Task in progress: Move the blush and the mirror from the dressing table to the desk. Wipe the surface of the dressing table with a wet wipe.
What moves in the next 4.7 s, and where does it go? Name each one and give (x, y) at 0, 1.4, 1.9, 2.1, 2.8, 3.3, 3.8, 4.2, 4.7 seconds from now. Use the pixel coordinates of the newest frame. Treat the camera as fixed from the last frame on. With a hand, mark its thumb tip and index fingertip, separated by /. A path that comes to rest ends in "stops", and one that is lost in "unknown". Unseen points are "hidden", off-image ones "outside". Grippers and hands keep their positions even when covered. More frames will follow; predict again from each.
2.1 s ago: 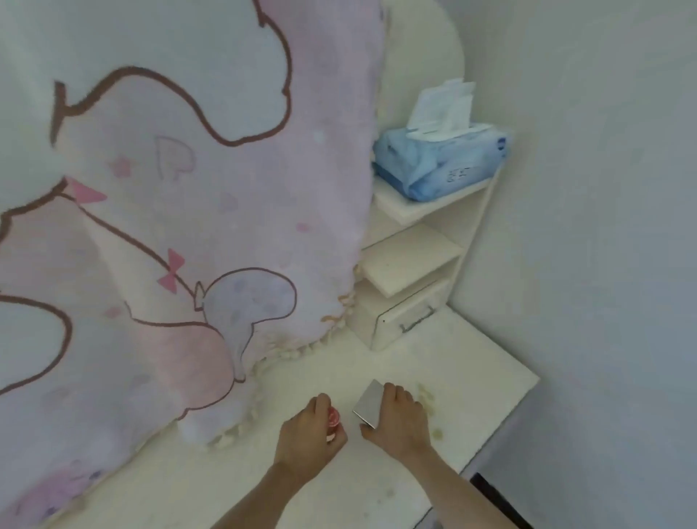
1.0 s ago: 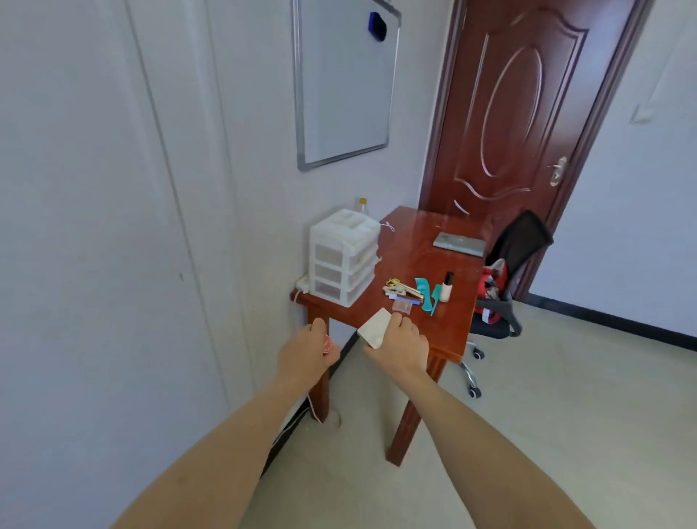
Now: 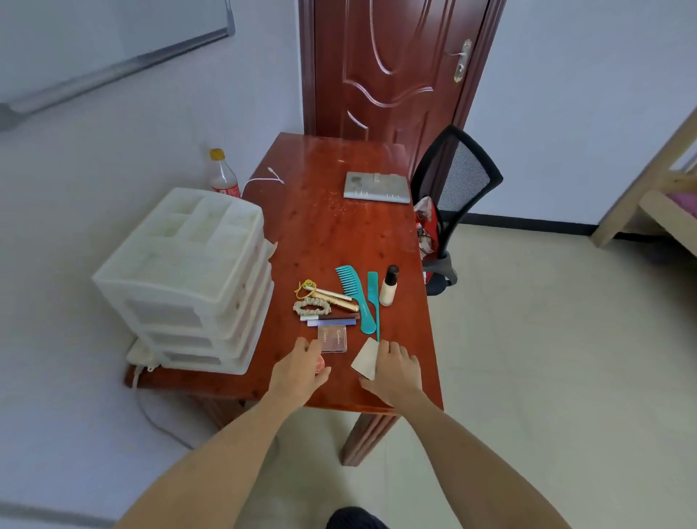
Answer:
small round pink blush: (319, 364) (312, 334) hidden hidden hidden hidden hidden hidden hidden
flat rectangular compact mirror: (368, 359) (356, 340) (352, 338) (352, 338) hidden hidden hidden hidden hidden
left hand: (334, 360)/(323, 342) (316, 339)/(317, 318) (319, 316)/(321, 292) (316, 337)/(315, 298) (6, 467)/outside unknown
right hand: (355, 374)/(378, 340) (347, 357)/(356, 312) (345, 326)/(355, 320) (336, 313)/(347, 300) (121, 379)/(112, 294) unknown

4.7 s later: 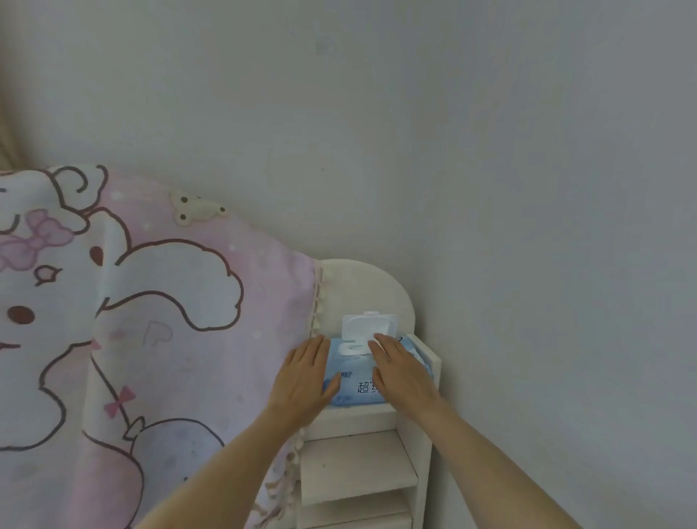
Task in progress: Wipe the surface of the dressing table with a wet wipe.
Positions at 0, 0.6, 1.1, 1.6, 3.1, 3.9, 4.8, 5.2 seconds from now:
white wet wipe: (359, 348) (360, 351) (367, 333) (383, 313) (373, 296) outside outside outside
left hand: (337, 376)/(324, 355) (350, 368)/(337, 359) (352, 368)/(346, 350) (353, 367)/(345, 343) (351, 370)/(344, 354) outside outside outside
right hand: (378, 379)/(375, 356) (369, 346)/(365, 346) (387, 340)/(373, 330) (402, 289)/(391, 277) (395, 273)/(382, 260) (361, 522)/(353, 500) outside outside

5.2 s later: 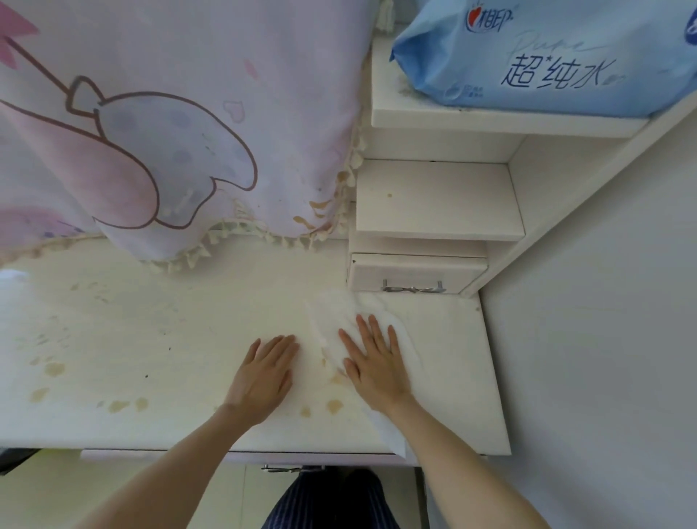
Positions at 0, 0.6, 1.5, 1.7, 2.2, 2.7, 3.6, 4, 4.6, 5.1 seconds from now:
white wet wipe: (365, 360) (360, 362) (318, 398) (286, 382) (273, 389) (157, 357) (122, 304) (38, 306) outside (179, 298)
left hand: (285, 366)/(286, 354) (287, 367)/(295, 353) (214, 423)/(220, 396) (218, 427)/(219, 397) (119, 447)/(123, 426) outside/(12, 410) outside outside outside outside
right hand: (349, 360)/(346, 335) (360, 382)/(365, 350) (288, 424)/(284, 394) (261, 407)/(256, 378) (255, 416)/(252, 393) (139, 380)/(142, 357) (94, 319)/(112, 305) (11, 327)/(27, 306) outside (163, 313)/(179, 292)

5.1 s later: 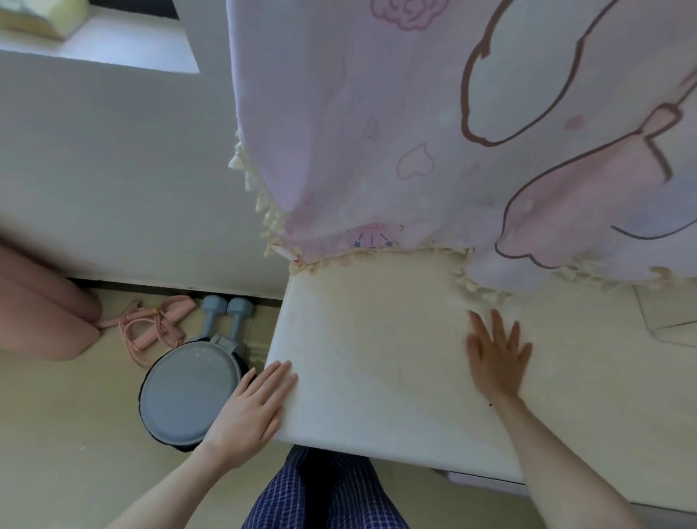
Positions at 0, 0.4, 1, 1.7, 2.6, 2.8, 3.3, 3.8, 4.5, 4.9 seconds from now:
white wet wipe: (487, 325) (419, 334) (378, 381) (305, 282) (150, 502) outside outside outside (180, 501) (184, 482)
left hand: (282, 402)/(291, 372) (285, 398)/(289, 371) (280, 399)/(283, 376) (247, 448)/(256, 426) outside/(114, 498) outside outside outside (143, 448)/(164, 423) (151, 445)/(178, 407)
right hand: (473, 338)/(475, 317) (404, 365)/(404, 343) (378, 407)/(371, 381) (296, 307)/(292, 290) (180, 515)/(142, 489) outside/(105, 522) outside outside (188, 505)/(200, 498) (188, 489)/(201, 483)

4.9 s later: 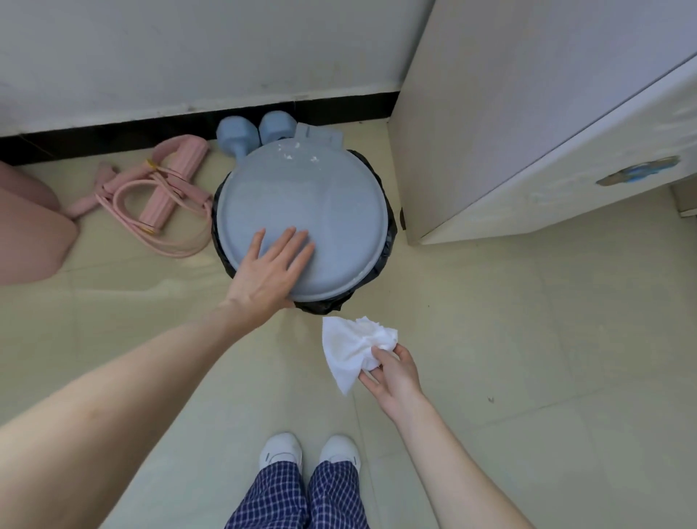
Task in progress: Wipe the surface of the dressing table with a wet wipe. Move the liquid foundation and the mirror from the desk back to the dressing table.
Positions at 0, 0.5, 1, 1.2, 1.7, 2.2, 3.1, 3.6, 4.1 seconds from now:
white wet wipe: (354, 347) (371, 365) (316, 268) hidden hidden hidden hidden hidden hidden
round gray trash can lid: (302, 218) (303, 209) (304, 183) (304, 204) (294, 218) stops
left hand: (278, 316)/(296, 250) (280, 265)/(301, 259) (282, 233)/(305, 211) (276, 270)/(299, 245) (286, 303)/(312, 262) (533, 366)/(629, 199) unknown
right hand: (370, 352)/(376, 341) (388, 371)/(393, 362) (356, 271)/(346, 270) (369, 322)/(358, 318) (399, 415)/(388, 408) outside unknown

